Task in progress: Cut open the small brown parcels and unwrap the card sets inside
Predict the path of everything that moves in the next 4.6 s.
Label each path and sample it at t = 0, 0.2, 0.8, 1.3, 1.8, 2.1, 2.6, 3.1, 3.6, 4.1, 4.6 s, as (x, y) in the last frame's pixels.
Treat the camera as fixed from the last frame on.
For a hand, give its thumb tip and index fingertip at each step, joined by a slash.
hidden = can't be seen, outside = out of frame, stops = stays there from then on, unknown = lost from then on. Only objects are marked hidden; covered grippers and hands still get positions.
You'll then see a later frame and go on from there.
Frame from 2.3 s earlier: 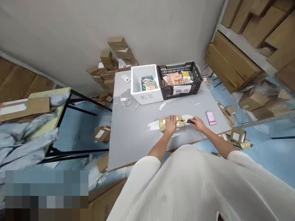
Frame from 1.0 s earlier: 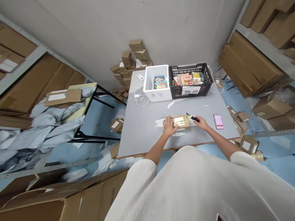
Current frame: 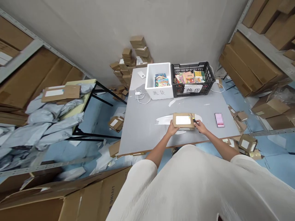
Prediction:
black and yellow utility knife: (195, 121) (197, 116) (192, 114) (184, 117) (184, 117) (184, 117) (197, 116) (207, 114) (201, 116) (198, 115) (205, 123)
left hand: (179, 128)/(172, 119) (176, 122)/(170, 117) (176, 126)/(178, 120) (176, 128)/(179, 121) (176, 127)/(178, 120) (176, 126)/(178, 120) (177, 125)/(178, 119) (182, 123)/(182, 119) (189, 124)/(187, 117) stops
right hand: (194, 123)/(195, 123) (196, 118)/(197, 118) (193, 115)/(191, 114) (182, 117)/(182, 117) (183, 118)/(183, 118) (185, 117)/(186, 119) (198, 117)/(199, 119) (208, 115)/(208, 117) (203, 117)/(202, 118) (200, 115)/(199, 115) (203, 123)/(206, 126)

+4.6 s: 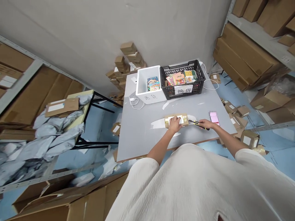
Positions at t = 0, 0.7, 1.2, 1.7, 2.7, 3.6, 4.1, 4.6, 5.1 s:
black and yellow utility knife: (198, 124) (195, 121) (200, 114) (187, 112) (190, 116) (189, 117) (194, 124) (194, 123) (193, 121)
left hand: (182, 125)/(181, 119) (180, 120)/(181, 113) (180, 119)/(180, 113) (179, 126)/(176, 118) (183, 123)/(178, 114) (175, 126)/(179, 120) (176, 126)/(179, 121) (179, 126)/(180, 119) (176, 121)/(178, 114)
right hand: (196, 124)/(200, 127) (196, 123)/(194, 119) (200, 117)/(200, 112) (187, 115)/(187, 112) (189, 118)/(190, 118) (190, 119)/(189, 119) (189, 125)/(193, 125) (188, 122)/(193, 124) (192, 121)/(190, 120)

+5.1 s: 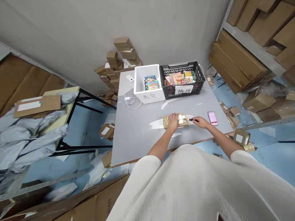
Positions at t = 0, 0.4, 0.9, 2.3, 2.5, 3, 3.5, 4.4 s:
left hand: (177, 120)/(179, 114) (177, 119)/(179, 113) (177, 119)/(179, 115) (167, 127)/(165, 122) (168, 126)/(165, 121) (171, 125)/(166, 118) (171, 125)/(167, 117) (170, 123)/(171, 127)
right hand: (193, 121)/(191, 120) (193, 123)/(191, 120) (193, 120)/(191, 117) (198, 120)/(200, 118) (195, 117)/(195, 115) (189, 119)/(188, 116) (188, 119)/(187, 113) (185, 114)/(184, 114)

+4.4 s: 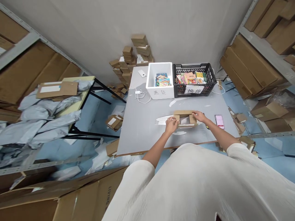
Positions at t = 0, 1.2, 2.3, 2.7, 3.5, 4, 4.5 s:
white foam wrapping sleeve: (185, 121) (185, 121) (180, 122) hidden hidden (185, 116) (192, 118)
left hand: (177, 121)/(177, 124) (177, 129)/(178, 114) (179, 130)/(178, 114) (179, 131)/(178, 114) (178, 130)/(178, 114) stops
right hand: (193, 113)/(191, 113) (190, 121)/(190, 113) (184, 122)/(182, 122) (182, 124)/(179, 124) (181, 124)/(179, 125) (187, 113)/(186, 114) unknown

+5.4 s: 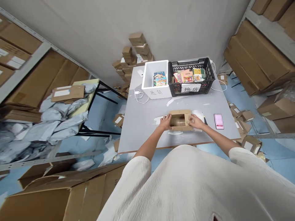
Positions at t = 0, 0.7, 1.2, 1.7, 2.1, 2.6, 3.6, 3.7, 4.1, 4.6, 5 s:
small brown cardboard parcel: (180, 120) (178, 114) (161, 112) (157, 113) stops
white foam wrapping sleeve: (199, 117) (199, 117) (199, 117) (199, 117) (199, 119) (197, 120) (188, 123) stops
left hand: (173, 130)/(172, 114) (170, 122)/(171, 122) (153, 120)/(156, 118) (156, 120)/(158, 115) (175, 121)/(179, 118) (190, 127)/(192, 123) (179, 127)/(181, 127) (177, 129)/(179, 127) (183, 130)/(185, 126) (182, 134)/(184, 130) (183, 131)/(182, 129)
right hand: (189, 122)/(189, 120) (187, 122)/(188, 122) (170, 117)/(171, 117) (173, 117)/(172, 114) (195, 124)/(196, 120) (201, 125)/(203, 121) (191, 126)/(189, 125) (194, 126)/(192, 125) (192, 130)/(192, 127) (203, 122)/(202, 121) (196, 124)/(196, 123)

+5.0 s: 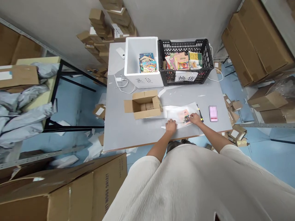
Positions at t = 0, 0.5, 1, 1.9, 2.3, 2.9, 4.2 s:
white foam wrapping sleeve: (182, 117) (180, 117) (179, 117) (185, 117) (186, 115) (180, 112) (139, 107)
pink illustrated card set: (185, 116) (183, 117) (190, 114) (192, 113) (194, 113) (188, 117) (188, 117)
left hand: (176, 124)/(175, 123) (176, 124)/(174, 120) (174, 123)/(174, 122) (183, 121)/(184, 120) (184, 119)/(185, 117) (174, 115)/(176, 112) (143, 106)/(145, 105)
right hand: (190, 117)/(190, 116) (186, 118)/(189, 116) (195, 115)/(195, 115) (197, 115)/(197, 115) (198, 116)/(198, 115) (186, 109)/(185, 108) (149, 110)/(145, 105)

